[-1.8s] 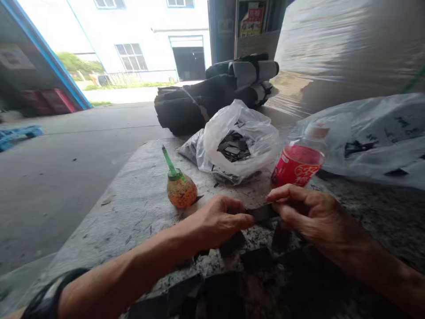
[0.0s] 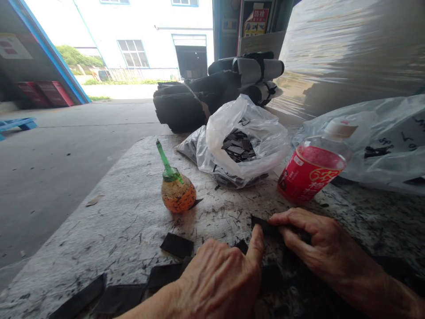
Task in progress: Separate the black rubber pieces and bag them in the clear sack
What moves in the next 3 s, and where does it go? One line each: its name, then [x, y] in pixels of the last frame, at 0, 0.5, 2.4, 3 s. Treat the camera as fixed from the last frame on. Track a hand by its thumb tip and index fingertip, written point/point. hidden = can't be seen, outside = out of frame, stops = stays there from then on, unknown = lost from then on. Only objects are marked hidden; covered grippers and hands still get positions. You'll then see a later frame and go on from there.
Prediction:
right hand: [285, 226]/[269, 223] [287, 227]/[269, 226] [323, 241]/[293, 232] outside

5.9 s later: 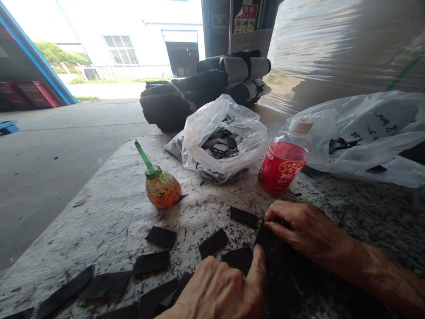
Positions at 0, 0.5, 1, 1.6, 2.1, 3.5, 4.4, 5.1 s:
black rectangular rubber piece: hidden hidden hidden hidden hidden outside [272, 262] [272, 259]
right hand: [269, 222]/[270, 228] [286, 243]/[263, 240] [283, 251]/[263, 235] [300, 250]/[268, 245] outside outside [283, 261]/[293, 276] [285, 256]/[291, 269]

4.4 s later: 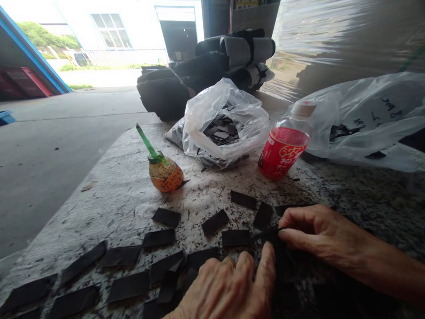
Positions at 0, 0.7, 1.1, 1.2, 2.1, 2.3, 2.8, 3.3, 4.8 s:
right hand: [278, 235]/[287, 248] [281, 232]/[285, 243] [282, 228]/[289, 240] [282, 226]/[290, 237] [291, 225]/[292, 229] [303, 229]/[289, 224] [315, 246]/[289, 242] [297, 233]/[291, 242] [291, 231]/[292, 236]

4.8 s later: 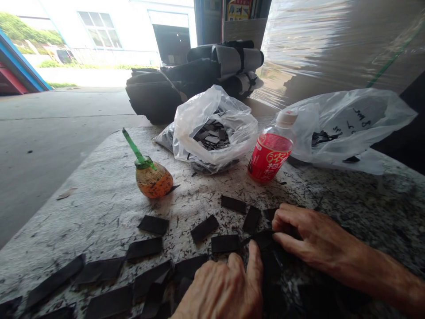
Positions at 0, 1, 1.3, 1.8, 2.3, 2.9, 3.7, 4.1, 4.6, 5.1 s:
black rectangular rubber piece: [261, 238] [262, 240] [264, 239] [265, 241] [260, 242] [262, 242] [255, 246] [259, 244] stops
left hand: [244, 279]/[255, 244] [239, 278]/[254, 245] [237, 288]/[255, 249] [245, 287]/[265, 252] [245, 286]/[265, 249] [245, 288]/[264, 246] [239, 282]/[263, 250] [236, 276]/[266, 250] [239, 274]/[266, 254] [238, 277]/[265, 260]
right hand: [278, 234]/[280, 239] [281, 235]/[284, 241] [281, 233]/[282, 240] [280, 233]/[283, 240] [280, 237]/[284, 245] [284, 232]/[283, 238] [277, 239]/[281, 249] [283, 236]/[287, 248] [275, 233]/[281, 242] [279, 233]/[281, 239]

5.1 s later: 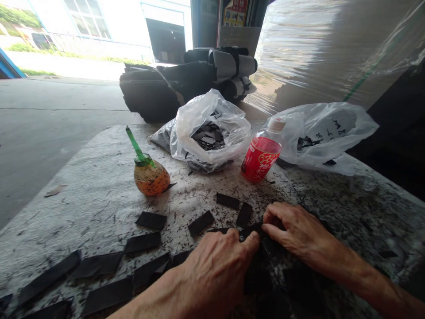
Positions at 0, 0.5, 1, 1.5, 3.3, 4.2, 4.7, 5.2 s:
black rectangular rubber piece: [251, 230] [251, 231] [250, 231] [254, 233] [260, 247] stops
left hand: [233, 263]/[257, 249] [233, 261]/[259, 240] [234, 261]/[260, 239] [231, 265]/[255, 251] unknown
right hand: [268, 225]/[270, 231] [283, 235]/[260, 228] [289, 238]/[262, 228] [291, 241]/[263, 227] unknown

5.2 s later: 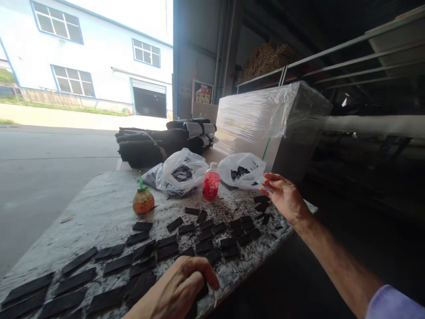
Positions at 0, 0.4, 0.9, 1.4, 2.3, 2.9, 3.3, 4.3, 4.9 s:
black rectangular rubber piece: [261, 198] [261, 198] [261, 198] [261, 198] [253, 189] stops
black rectangular rubber piece: [266, 219] [266, 219] [266, 219] [266, 219] [266, 219] [266, 219] [254, 209] [262, 221] [265, 231]
left hand: [196, 275]/[213, 292] [249, 188]/[248, 187] [256, 189]/[254, 191] [250, 191]/[250, 193] [249, 185]/[249, 186] stops
right hand: [271, 180]/[269, 176] [274, 169]/[272, 164] [271, 169]/[268, 166] [269, 172]/[267, 168] [265, 167]/[263, 164] [270, 165]/[268, 162] [257, 200]/[254, 194] [260, 201]/[259, 202] [262, 209]/[260, 210]

